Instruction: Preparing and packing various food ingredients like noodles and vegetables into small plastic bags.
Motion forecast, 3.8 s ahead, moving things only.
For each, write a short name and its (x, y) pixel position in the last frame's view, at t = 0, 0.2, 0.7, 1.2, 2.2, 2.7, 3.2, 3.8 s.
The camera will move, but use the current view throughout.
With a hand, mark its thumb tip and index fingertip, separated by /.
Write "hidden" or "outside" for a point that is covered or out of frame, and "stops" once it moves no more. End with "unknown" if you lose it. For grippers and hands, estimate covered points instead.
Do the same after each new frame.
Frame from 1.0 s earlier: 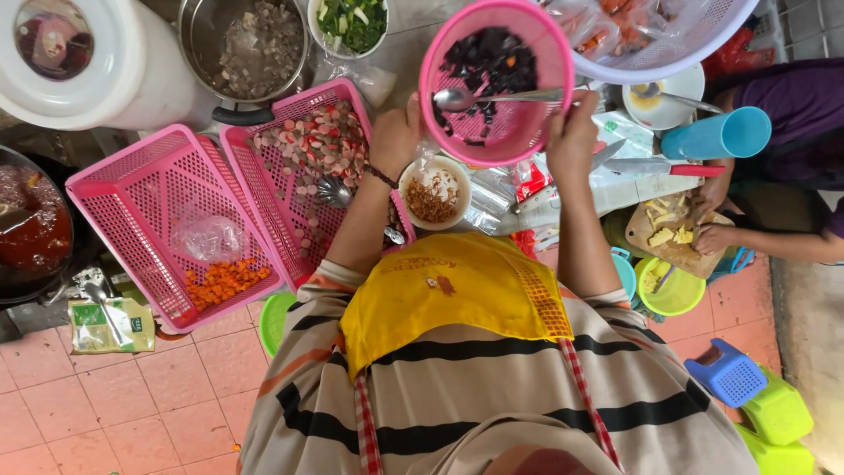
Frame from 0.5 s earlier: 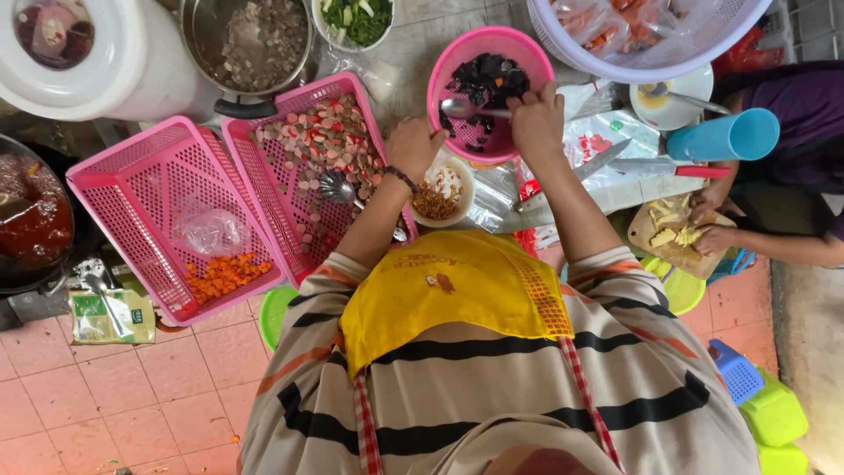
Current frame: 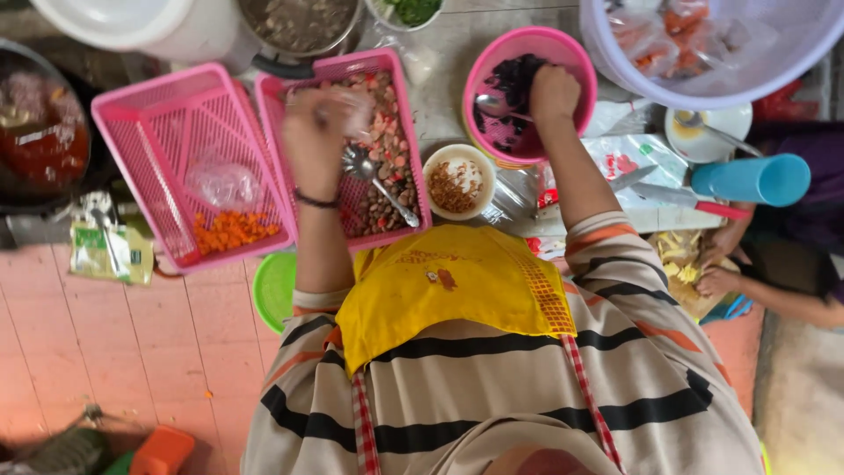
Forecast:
metal spoon: (512, 113) (502, 107) (494, 121) (516, 121) (543, 106) (533, 126) (523, 142) (587, 117)
small clear plastic bag: (346, 110) (212, 164) (147, 197) (380, 102) (470, 104) (469, 113) (472, 118) (504, 75)
left hand: (332, 105)/(334, 102) (191, 170)/(195, 158) (147, 222)/(135, 202) (382, 104)/(383, 92) (480, 123)/(467, 83) (484, 131)/(465, 93) (490, 134)/(467, 96) (494, 76)/(501, 60)
right hand: (547, 74)/(546, 80) (538, 74)/(543, 77) (357, 114)/(349, 77) (534, 132)/(536, 121) (539, 123)/(539, 118) (551, 136)/(549, 129) (548, 149)/(532, 149) (636, 125)/(614, 127)

